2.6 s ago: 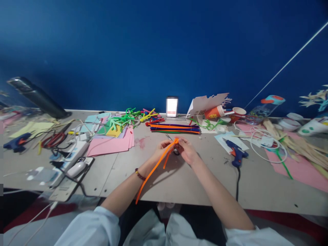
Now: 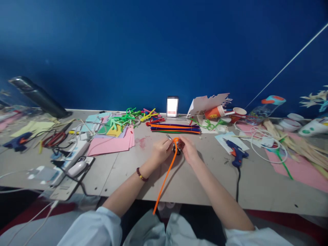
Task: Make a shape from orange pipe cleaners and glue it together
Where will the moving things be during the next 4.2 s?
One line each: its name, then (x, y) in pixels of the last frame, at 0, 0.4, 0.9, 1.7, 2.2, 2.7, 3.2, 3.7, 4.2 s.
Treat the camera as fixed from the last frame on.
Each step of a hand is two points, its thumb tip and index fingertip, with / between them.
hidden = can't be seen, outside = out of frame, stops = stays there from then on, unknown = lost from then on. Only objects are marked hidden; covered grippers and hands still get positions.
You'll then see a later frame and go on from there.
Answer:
twisted orange pipe cleaners: (176, 141) (176, 141) (176, 142) (176, 142) (173, 138) (172, 139) (169, 138) (171, 141) (172, 142)
left hand: (172, 143)/(174, 143) (172, 144)/(175, 142) (172, 144)/(175, 143) (172, 145)/(175, 143) (171, 140)/(174, 139) (168, 139)/(170, 140) (167, 139)/(166, 140) (168, 140)/(169, 142) (169, 142)/(171, 144)
right hand: (180, 136)/(179, 139) (178, 137)/(176, 139) (176, 139)/(176, 140) (176, 140)/(177, 140) (178, 138)/(175, 140) (179, 138)/(178, 140) (175, 141)/(172, 140) (174, 141)/(176, 144) (174, 141)/(175, 144)

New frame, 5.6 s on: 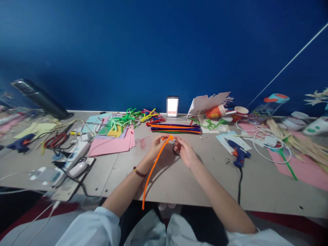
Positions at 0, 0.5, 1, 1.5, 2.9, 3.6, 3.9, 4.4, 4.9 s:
left hand: (169, 139)/(170, 138) (173, 143)/(173, 143) (174, 145)/(173, 143) (174, 144)/(173, 143) (169, 139)/(171, 139) (174, 142)/(173, 141) stops
right hand: (178, 139)/(175, 138) (176, 142)/(175, 144) (175, 145)/(175, 148) (175, 142)/(176, 147) (177, 143)/(176, 144) (178, 143)/(177, 144) (179, 143)/(175, 144) (178, 142)/(175, 142) (178, 141)/(176, 141)

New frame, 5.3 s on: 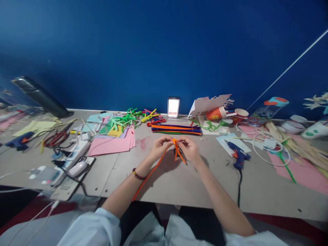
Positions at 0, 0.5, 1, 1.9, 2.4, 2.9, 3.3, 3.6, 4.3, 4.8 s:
left hand: (174, 142)/(173, 141) (174, 141)/(173, 138) (177, 144)/(176, 143) (175, 142)/(175, 144) (178, 144)/(177, 145) (177, 145)/(177, 147) (177, 145)/(174, 144) (178, 146)/(174, 146) stops

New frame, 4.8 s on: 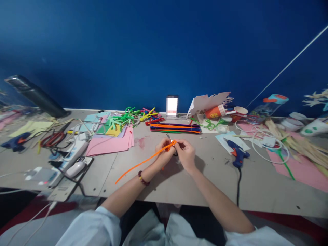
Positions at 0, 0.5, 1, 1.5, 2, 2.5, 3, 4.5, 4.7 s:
left hand: (174, 147)/(172, 146) (176, 143)/(173, 143) (174, 140)/(174, 142) (175, 141)/(171, 142) (174, 141)/(171, 142) (170, 143)/(172, 143) (173, 140)/(174, 141) (177, 142)/(175, 143) (176, 142)/(175, 143)

